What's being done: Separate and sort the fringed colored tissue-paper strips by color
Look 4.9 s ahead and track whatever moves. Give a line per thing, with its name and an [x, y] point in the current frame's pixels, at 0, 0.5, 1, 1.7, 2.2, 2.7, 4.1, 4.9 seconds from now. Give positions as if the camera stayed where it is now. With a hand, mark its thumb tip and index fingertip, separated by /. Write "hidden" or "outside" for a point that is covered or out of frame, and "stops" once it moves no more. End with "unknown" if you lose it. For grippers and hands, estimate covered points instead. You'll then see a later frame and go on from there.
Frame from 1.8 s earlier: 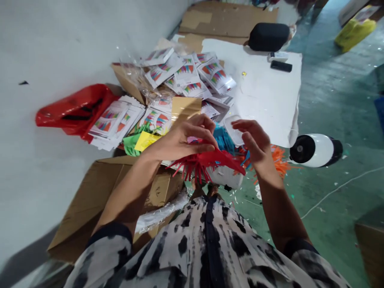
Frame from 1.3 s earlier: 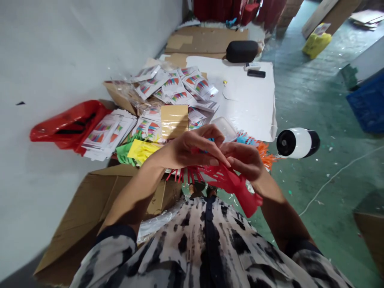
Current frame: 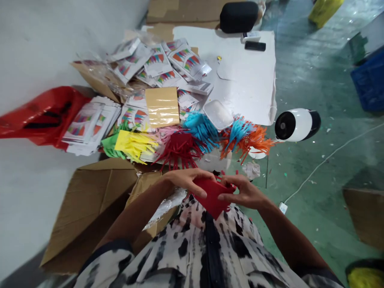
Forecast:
red fringed tissue-paper strip: [212, 196] [204, 171] [212, 161] [213, 162] [212, 162] [211, 164] [214, 163] [209, 164]
left hand: [206, 199]/[215, 192] [195, 168]/[193, 169] [208, 177]/[215, 168] [204, 171]/[209, 170] [206, 163]/[205, 165] [204, 162]/[202, 164] [210, 176]/[216, 167] [197, 168]/[201, 163]
right hand: [218, 199]/[228, 196] [224, 170]/[227, 169] [234, 163]/[236, 159] [218, 171]/[215, 167] [218, 163]/[219, 167] [216, 164]/[221, 170] [236, 171]/[235, 161] [215, 178]/[214, 169]

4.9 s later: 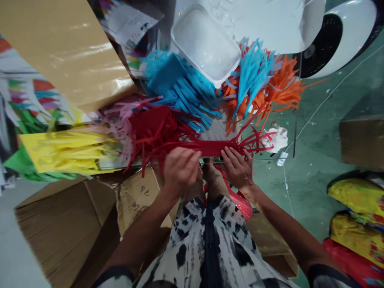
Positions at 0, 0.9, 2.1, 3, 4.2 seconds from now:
red fringed tissue-paper strip: [211, 148] [216, 154] [220, 153] stops
left hand: [195, 162]/[200, 152] [206, 167]/[213, 161] [212, 161]/[218, 157] [216, 157]/[218, 154] [212, 158]/[217, 154]
right hand: [223, 163]/[219, 152] [229, 163]/[221, 160] [227, 156]/[224, 150] [229, 159]/[224, 153] [225, 159]/[219, 151]

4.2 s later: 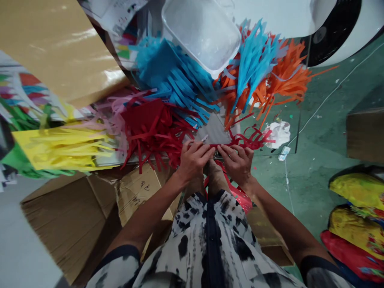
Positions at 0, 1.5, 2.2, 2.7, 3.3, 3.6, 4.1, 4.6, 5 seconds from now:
red fringed tissue-paper strip: [216, 147] [217, 147] [216, 145] [213, 156] [226, 170] [230, 199] [207, 168] [159, 124] [160, 110]
left hand: [210, 154]/[215, 150] [210, 145]/[206, 145] [201, 155]/[211, 145] [203, 161]/[208, 161] [226, 174]/[226, 174] [246, 188]/[233, 180] [211, 133]/[201, 134] [177, 97]/[180, 110] [169, 84]/[167, 91]
right hand: [224, 155]/[217, 147] [225, 144]/[227, 146] [229, 153]/[220, 145] [221, 157]/[218, 157] [237, 161]/[224, 166] [242, 167]/[237, 173] [222, 139]/[196, 139] [197, 75]/[188, 77] [174, 51]/[177, 71]

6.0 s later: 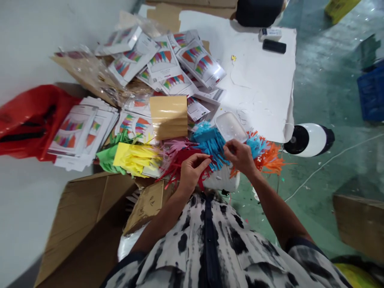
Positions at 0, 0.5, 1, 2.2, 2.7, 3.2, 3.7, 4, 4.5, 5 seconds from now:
red fringed tissue-paper strip: [204, 170] [215, 176] [223, 184] [224, 185] [252, 137] [246, 140] stops
red fringed tissue-paper strip: [180, 159] [180, 159] [180, 159] [180, 159] [180, 159] [186, 163] [174, 164] [156, 161] [213, 256] [232, 284]
left hand: [211, 161]/[209, 158] [228, 176]/[228, 174] [239, 190]/[237, 179] [226, 191]/[225, 189] [183, 155]/[178, 154] [179, 157]/[177, 159] [164, 155]/[160, 158] [133, 167]/[133, 167] [206, 255]/[203, 253] outside/[240, 287]
right hand: [225, 147]/[225, 149] [233, 175]/[232, 174] [240, 186]/[239, 187] [232, 187]/[232, 187] [251, 160]/[251, 154] [228, 163]/[223, 159] [207, 162]/[201, 159] [209, 165]/[203, 160] [225, 276]/[210, 241] outside

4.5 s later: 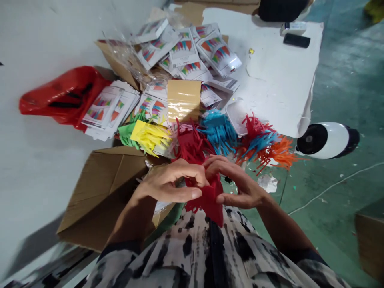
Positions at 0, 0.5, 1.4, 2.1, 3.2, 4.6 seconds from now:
red fringed tissue-paper strip: [208, 198] [227, 233] [225, 169] [226, 172] [229, 173] [232, 174]
left hand: [201, 193]/[199, 194] [214, 259]/[230, 235] [221, 179]/[228, 170] [217, 179]/[221, 178] [223, 171]/[219, 172] [224, 185]/[233, 178]
right hand: [216, 207]/[206, 185] [241, 253]/[243, 247] [232, 172]/[232, 169] [230, 183]/[227, 178] [235, 174]/[236, 179] [232, 188]/[230, 178]

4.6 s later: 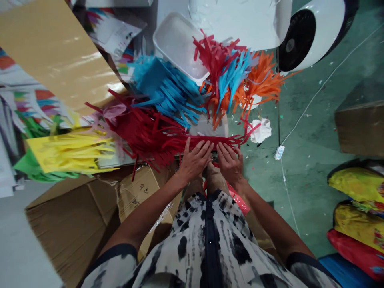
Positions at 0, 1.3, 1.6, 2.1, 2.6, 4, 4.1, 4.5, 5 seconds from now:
red fringed tissue-paper strip: [212, 142] [210, 146] [209, 146] [209, 146] [201, 145] [214, 146] [214, 145] [215, 145] [210, 145]
left hand: [210, 159]/[216, 146] [199, 149]/[199, 148] [198, 146]/[194, 147] [203, 146]/[206, 141] [179, 149]/[182, 149] [209, 149]/[211, 147] [209, 148]/[210, 148] [210, 149]/[212, 147] [201, 147]/[198, 147]
right hand: [220, 157]/[214, 147] [223, 149]/[221, 150] [222, 146]/[223, 149] [217, 152]/[212, 145] [223, 156]/[217, 145] [218, 150]/[216, 148] [220, 149]/[217, 148] [218, 148]/[218, 147] [221, 144]/[223, 147]

